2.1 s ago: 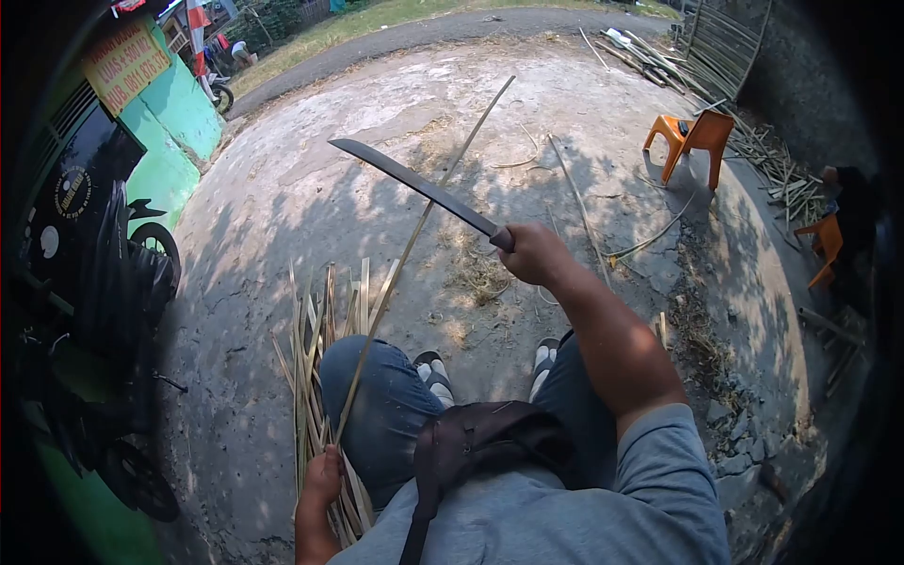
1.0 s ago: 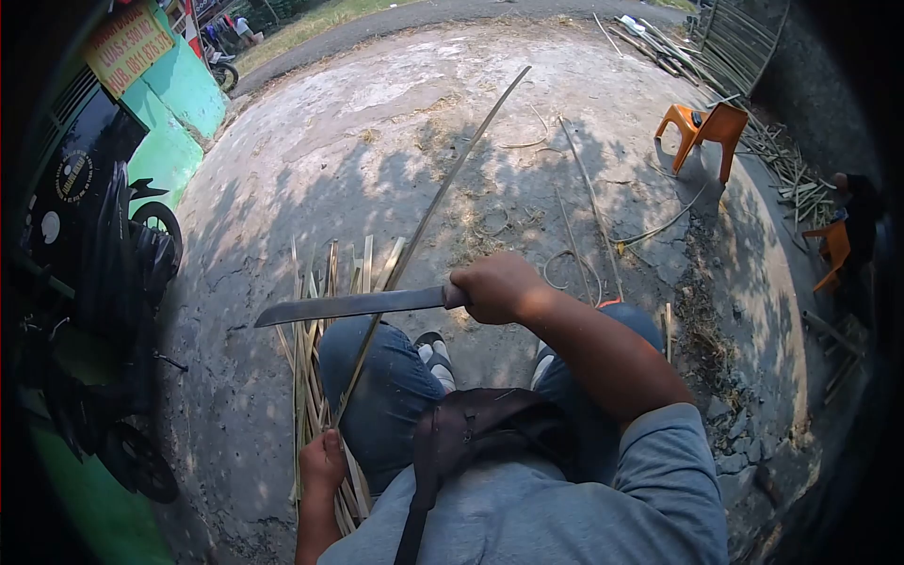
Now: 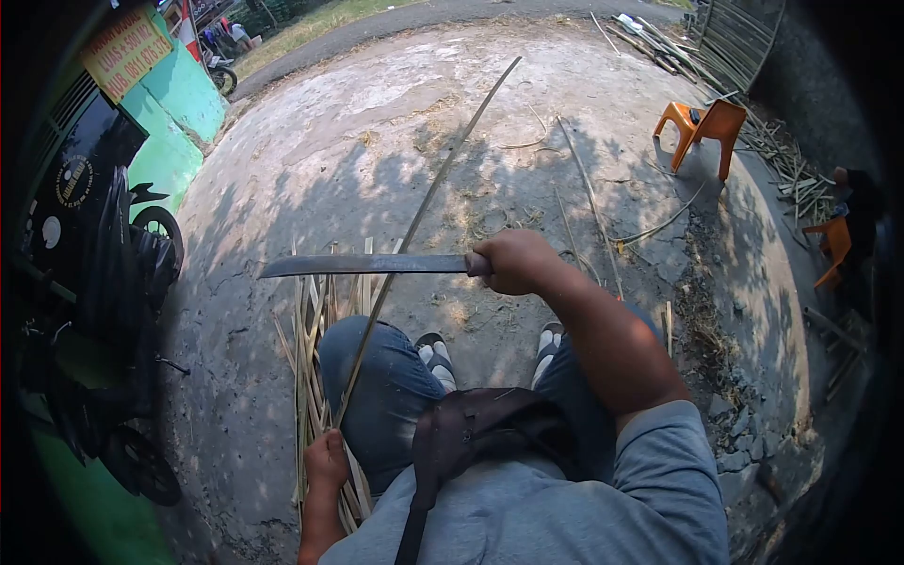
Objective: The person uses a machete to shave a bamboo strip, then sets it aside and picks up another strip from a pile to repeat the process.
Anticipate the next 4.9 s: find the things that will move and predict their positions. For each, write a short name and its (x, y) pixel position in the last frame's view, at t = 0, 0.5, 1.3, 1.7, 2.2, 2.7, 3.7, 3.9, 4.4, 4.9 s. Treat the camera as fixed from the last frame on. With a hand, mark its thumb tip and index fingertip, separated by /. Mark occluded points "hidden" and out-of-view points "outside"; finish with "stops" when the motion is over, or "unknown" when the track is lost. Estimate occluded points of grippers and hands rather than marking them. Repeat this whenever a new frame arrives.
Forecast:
machete: (381, 263) (374, 282) (386, 239) (373, 276) (382, 264) (378, 286) (370, 298) stops
right hand: (492, 273)/(487, 269) (482, 289)/(478, 284) (487, 272)/(491, 266) (489, 282)/(483, 278) (494, 276)/(487, 272) (485, 287)/(479, 284) stops

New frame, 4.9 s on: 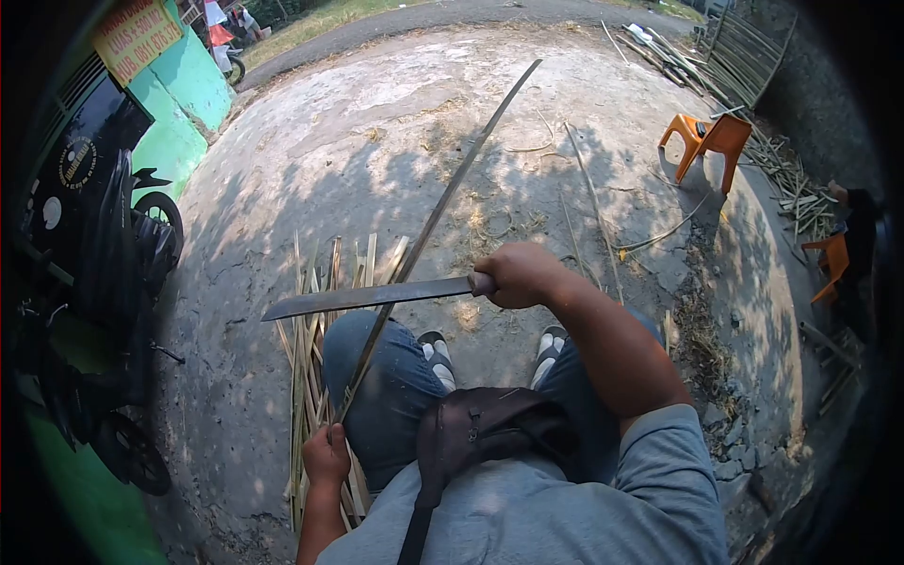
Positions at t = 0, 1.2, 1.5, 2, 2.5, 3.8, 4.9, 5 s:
machete: (381, 294) (399, 237) (384, 291) (384, 296) (400, 237) (403, 217) (371, 280) (373, 286)
long thin bamboo strip: (424, 236) (418, 225) (418, 233) (427, 247) (424, 237) (429, 235) (436, 310) (434, 313)
left hand: (339, 423)/(335, 442) (339, 424)/(338, 442) (340, 423)/(336, 442) (340, 422)/(333, 437) (340, 424)/(332, 441) (338, 424)/(331, 441) (205, 466)/(177, 416) (161, 541)/(117, 465)
right hand: (495, 288)/(490, 286) (504, 266)/(499, 260) (495, 288)/(491, 282) (491, 295)/(490, 291) (499, 274)/(495, 270) (495, 258)/(500, 251) (468, 289)/(469, 280) (470, 292)/(470, 282)

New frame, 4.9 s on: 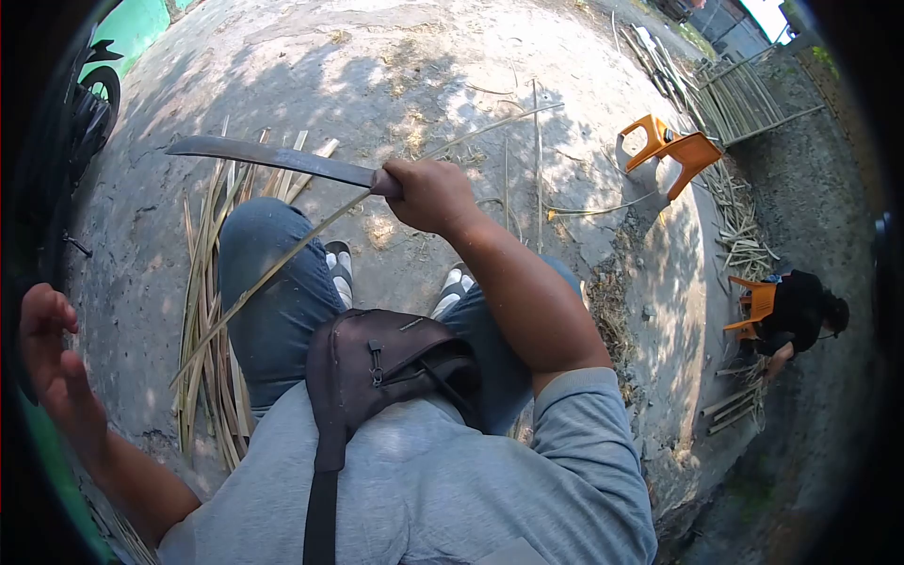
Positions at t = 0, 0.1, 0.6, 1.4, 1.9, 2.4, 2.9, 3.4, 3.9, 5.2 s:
machete: (290, 160) (290, 167) (292, 175) (292, 181) (290, 176) (296, 170) (296, 159) (280, 193) (324, 139) (297, 179)
long thin bamboo strip: (350, 206) (348, 210) (357, 207) (347, 215) (349, 211) (358, 212) (369, 197) (362, 145) (358, 160) (361, 151)
right hand: (391, 191)/(394, 181) (392, 194)/(395, 184) (394, 196)/(398, 187) (392, 196)/(394, 192) (395, 195)/(398, 186) (397, 187)/(407, 185) (388, 179)/(405, 175) (401, 197)/(384, 163) (418, 183)/(424, 178) (405, 206)/(411, 200)

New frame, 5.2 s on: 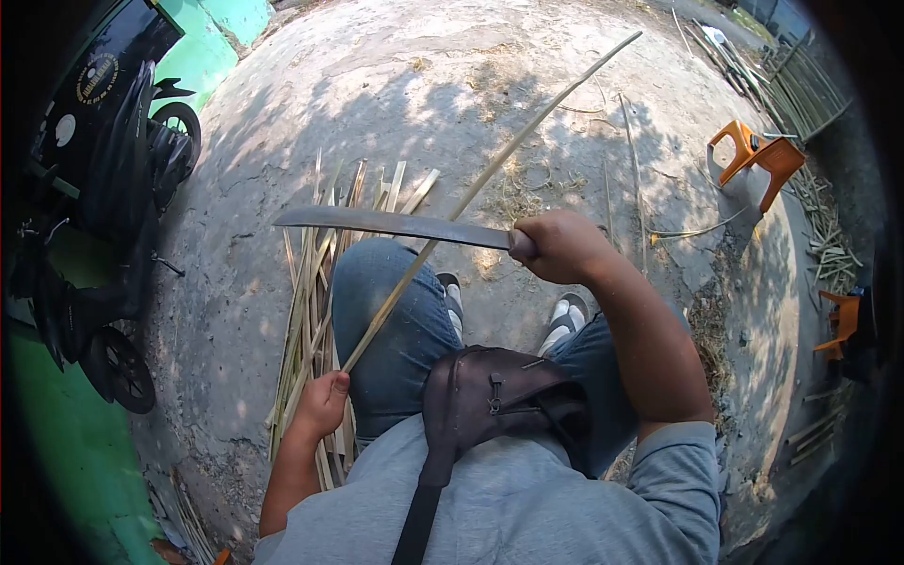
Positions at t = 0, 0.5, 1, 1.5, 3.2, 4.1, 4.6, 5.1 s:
machete: (411, 225) (442, 166) (479, 127) (444, 158) hidden hidden hidden (384, 260)
long thin bamboo strip: (472, 192) (470, 182) (474, 179) (467, 192) hidden hidden (467, 185) (472, 161)
right hand: (523, 251)/(529, 244) (537, 229)/(545, 224) (554, 203)/(564, 197) (532, 222)/(558, 210) unknown

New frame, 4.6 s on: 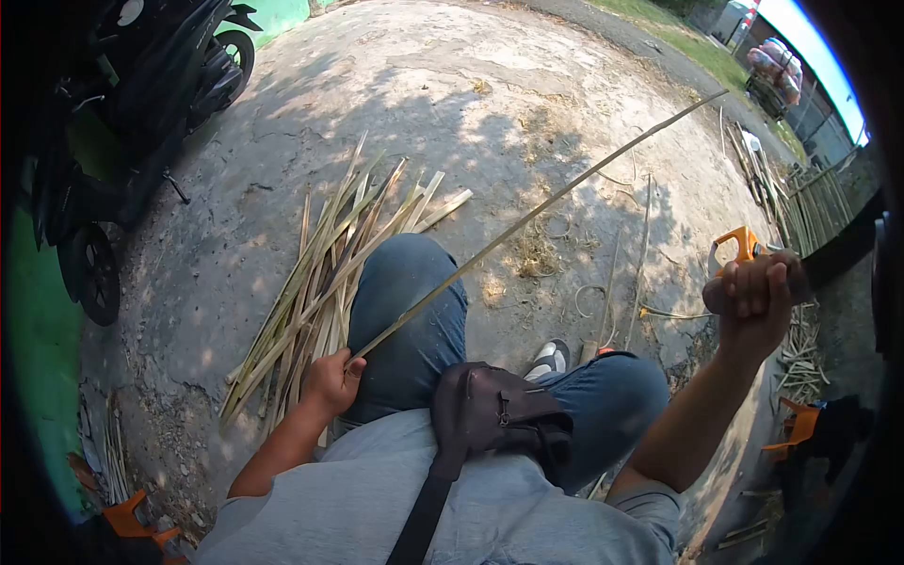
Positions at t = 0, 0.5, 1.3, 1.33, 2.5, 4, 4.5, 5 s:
machete: (833, 257) (444, 259) (487, 212) (487, 211) (499, 195) (462, 248) (467, 241) (544, 172)
long thin bamboo strip: (527, 219) (530, 199) (520, 211) (521, 210) (521, 206) (525, 200) stops
right hand: (781, 264)/(776, 269) (542, 292)/(549, 290) (563, 274)/(565, 274) (562, 277)/(564, 277) (558, 279)/(563, 276) (559, 282)/(565, 284) (556, 287)/(562, 285) (583, 263)/(589, 266)

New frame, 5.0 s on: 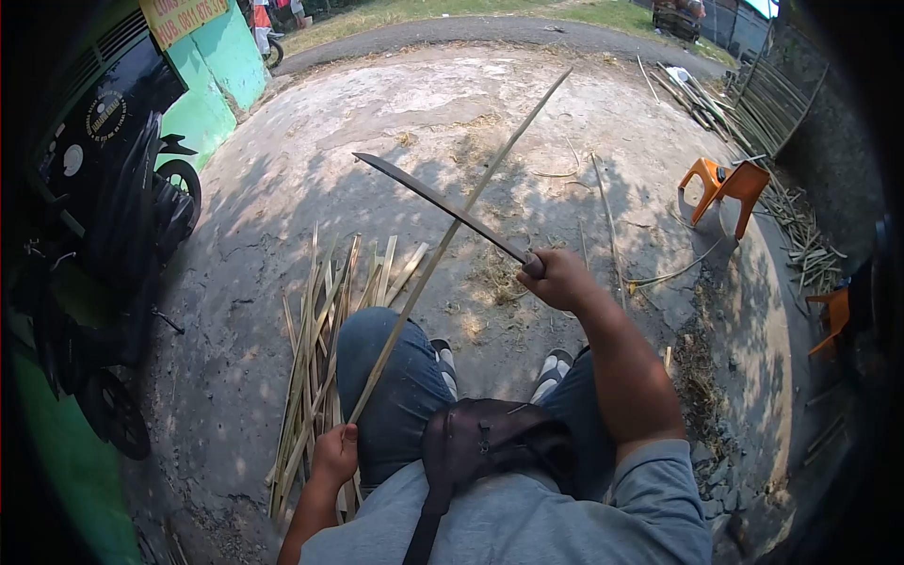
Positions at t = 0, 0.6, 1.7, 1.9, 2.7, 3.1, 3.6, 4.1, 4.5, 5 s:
machete: (452, 209) (433, 236) (393, 308) (403, 296) (400, 304) (403, 304) (400, 317) (402, 291) (410, 296) (410, 271)
right hand: (520, 276)/(530, 275) (517, 276)/(525, 278) (493, 310)/(499, 306) (505, 296)/(511, 295) (501, 304)/(508, 303) (503, 301)/(510, 302) (497, 305)/(507, 305) (501, 301)/(508, 302) (508, 292)/(518, 294) (505, 295)/(513, 295)

